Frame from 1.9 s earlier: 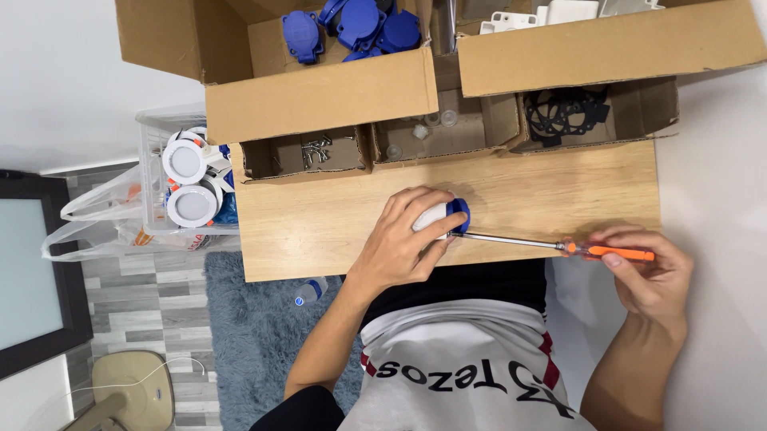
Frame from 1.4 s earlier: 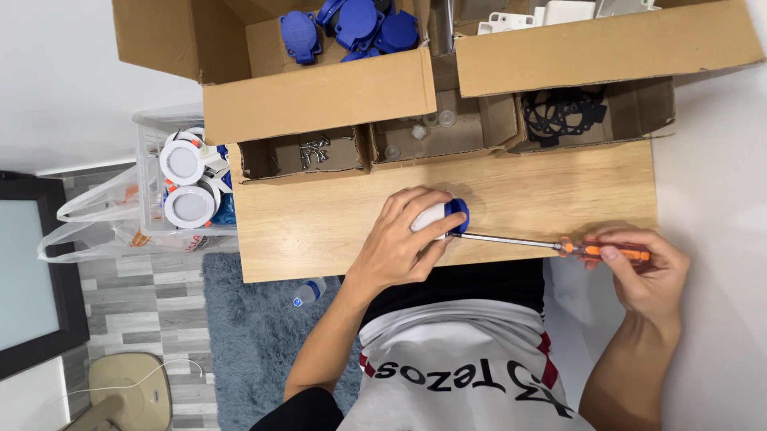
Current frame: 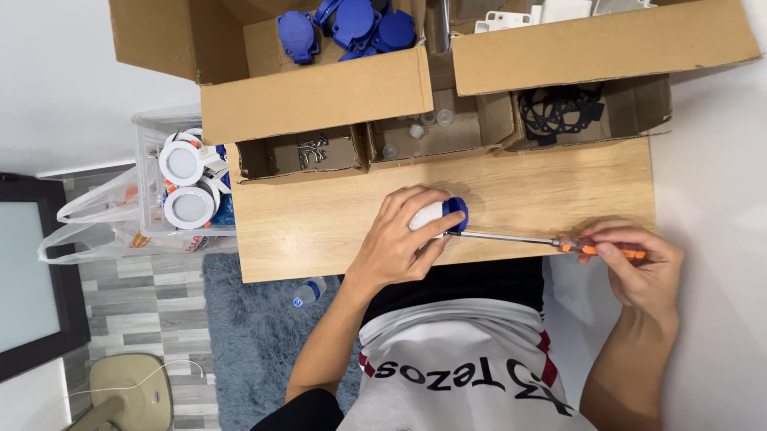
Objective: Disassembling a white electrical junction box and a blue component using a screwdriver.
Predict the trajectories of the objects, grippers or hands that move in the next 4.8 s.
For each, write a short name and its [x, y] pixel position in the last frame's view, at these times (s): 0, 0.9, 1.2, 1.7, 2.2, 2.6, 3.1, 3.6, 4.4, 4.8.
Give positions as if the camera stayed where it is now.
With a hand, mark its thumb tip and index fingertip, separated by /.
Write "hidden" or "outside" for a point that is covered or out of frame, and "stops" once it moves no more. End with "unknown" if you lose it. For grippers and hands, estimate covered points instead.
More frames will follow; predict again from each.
orange-handled screwdriver: [554, 242] [554, 240] [555, 242] [553, 243] [554, 240] [557, 240] [565, 249] [572, 253] [577, 230] [579, 223]
left hand: [443, 233]/[459, 216] [447, 235]/[459, 216] [446, 233]/[460, 217] [445, 233]/[459, 216] [444, 231]/[459, 212] [445, 231]/[460, 212] [447, 231]/[459, 216] [461, 238]/[459, 231] [312, 153]/[294, 145] [386, 211]/[369, 190]
right hand: [599, 246]/[598, 241] [592, 257]/[607, 237] [602, 244]/[603, 236] [609, 239]/[594, 232] [594, 259]/[602, 233] [610, 252]/[617, 235] [619, 264]/[625, 247] [627, 276]/[635, 258] [633, 261]/[638, 242] [632, 262]/[638, 239]

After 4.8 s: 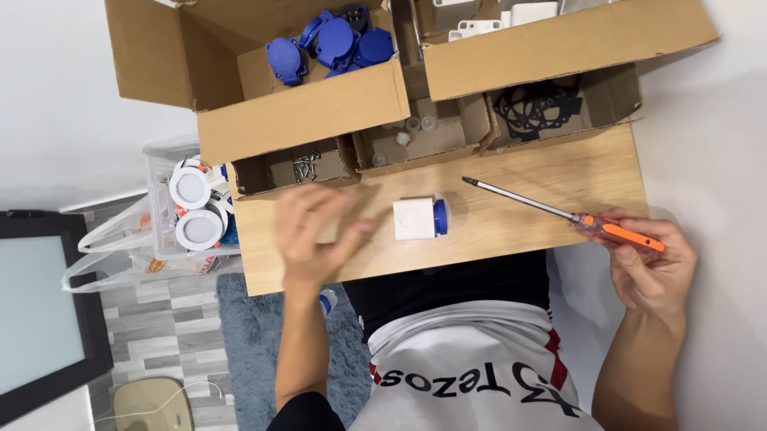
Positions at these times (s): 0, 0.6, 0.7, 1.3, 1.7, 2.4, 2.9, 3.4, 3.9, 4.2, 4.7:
orange-handled screwdriver: [567, 215] [574, 225] [566, 228] [555, 234] [549, 234] [543, 239] [539, 238] stops
left hand: [370, 215]/[351, 196] [436, 239]/[420, 205] [433, 237]/[417, 207] [436, 239]/[426, 219] [435, 238]/[433, 219] stops
right hand: [622, 250]/[626, 226] [651, 233]/[656, 223] [644, 231]/[646, 222] [627, 229]/[626, 224] [619, 232]/[621, 224] [589, 246]/[595, 230] [577, 256]/[589, 247] [587, 245]/[590, 230] [588, 231]/[574, 225] [584, 242]/[586, 230] [585, 246]/[578, 226]

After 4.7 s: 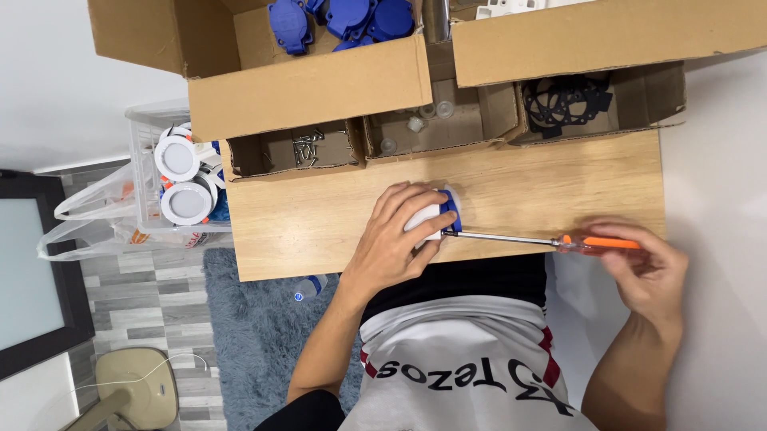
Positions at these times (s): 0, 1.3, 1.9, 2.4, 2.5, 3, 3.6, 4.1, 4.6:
right hand: [604, 253]/[596, 231] [596, 256]/[610, 239] [606, 244]/[606, 233] [608, 258]/[597, 230] [613, 239]/[598, 233] [597, 261]/[613, 241] [599, 258]/[612, 243] [601, 254]/[608, 241] [606, 241]/[602, 234]

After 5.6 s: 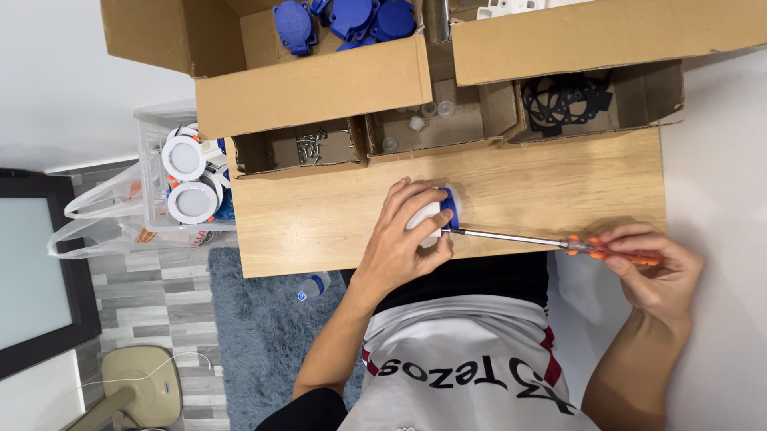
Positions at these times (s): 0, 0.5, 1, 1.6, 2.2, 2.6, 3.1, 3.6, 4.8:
orange-handled screwdriver: [560, 243] [574, 254] [570, 220] [548, 206] [540, 202] [540, 201] [540, 201] [540, 201] [508, 267]
white junction box: [424, 217] [421, 214] [423, 218] [428, 220] [433, 230] [433, 231] [442, 224] [445, 215] [445, 215]
blue flip-lid socket: [449, 210] [447, 209] [450, 217] [451, 216] [440, 227] [438, 231] [443, 244] [427, 245] [408, 250]
small metal screw: [443, 231] [450, 237] [331, 162] hidden hidden hidden hidden hidden hidden
left hand: [448, 230]/[449, 216] [452, 236]/[452, 232] [336, 165]/[325, 166] [466, 258]/[452, 186] [457, 261]/[452, 200] [455, 259]/[458, 212] [463, 291]/[448, 233] [408, 251]/[434, 210] [393, 238]/[427, 228]
right hand: [606, 258]/[613, 247] [626, 273]/[638, 263] [610, 234]/[619, 231] [574, 218]/[582, 208] [570, 214]/[578, 203] [566, 215]/[578, 203] [479, 236]/[473, 214] [501, 213]/[494, 200] [505, 261]/[484, 257]

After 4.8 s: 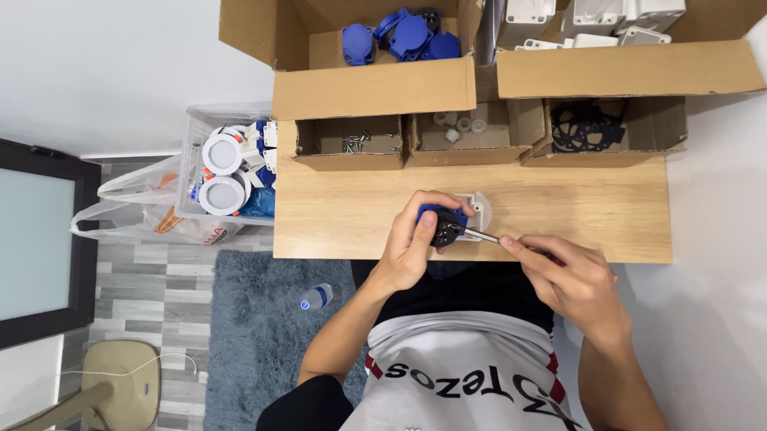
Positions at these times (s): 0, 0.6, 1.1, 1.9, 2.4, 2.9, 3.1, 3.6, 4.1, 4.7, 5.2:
orange-handled screwdriver: [527, 248] [510, 268] [503, 282] [517, 337] [521, 340] [546, 335] [543, 326] [566, 288] [550, 259] [740, 35] [618, 97]
blue flip-lid socket: [441, 224] [434, 237] [422, 258] [419, 310] [426, 302] [428, 295] [431, 289] [459, 247] [470, 216] [431, 114] outside
left hand: [432, 208]/[460, 206] [436, 217]/[455, 216] [418, 251]/[437, 243] [411, 297]/[442, 294] [420, 287]/[449, 285] [409, 279]/[440, 273] [413, 273]/[442, 268] [445, 221]/[465, 226] [468, 230]/[482, 199] [484, 187]/[410, 39] outside
right hand: [523, 248]/[505, 241] [510, 261]/[479, 255] [507, 270]/[488, 269] [509, 320]/[484, 316] [512, 316]/[482, 317] [535, 312]/[507, 311] [527, 308]/[504, 306] [545, 264]/[512, 270] [530, 257]/[519, 237] [695, 26]/[703, 12] [515, 82]/outside

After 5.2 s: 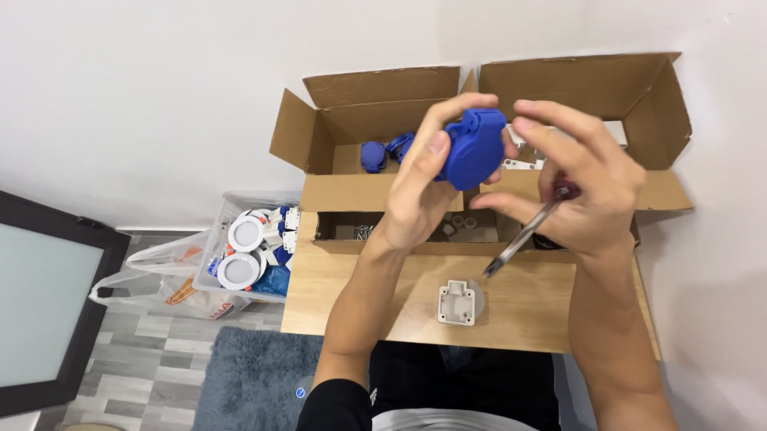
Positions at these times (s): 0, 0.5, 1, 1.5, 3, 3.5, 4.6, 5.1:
orange-handled screwdriver: [542, 215] [556, 234] [625, 148] [533, 245] [552, 209] [526, 207] [519, 213] [470, 296]
blue flip-lid socket: [472, 148] [489, 177] [494, 161] [466, 185] [457, 140] [362, 127] [336, 111] [344, 128]
left hand: [445, 136]/[492, 105] [452, 145]/[501, 132] [454, 128]/[499, 144] [429, 146]/[486, 137] [470, 169]/[458, 96] [364, 97]/[351, 101] [358, 108]/[336, 98] [370, 142]/[341, 124]
right hand: [478, 200]/[519, 127] [482, 220]/[520, 153] [587, 126]/[532, 159] [464, 232]/[501, 164] [503, 154]/[514, 119] [489, 159]/[494, 147] [478, 199]/[479, 176] [454, 336]/[449, 298]

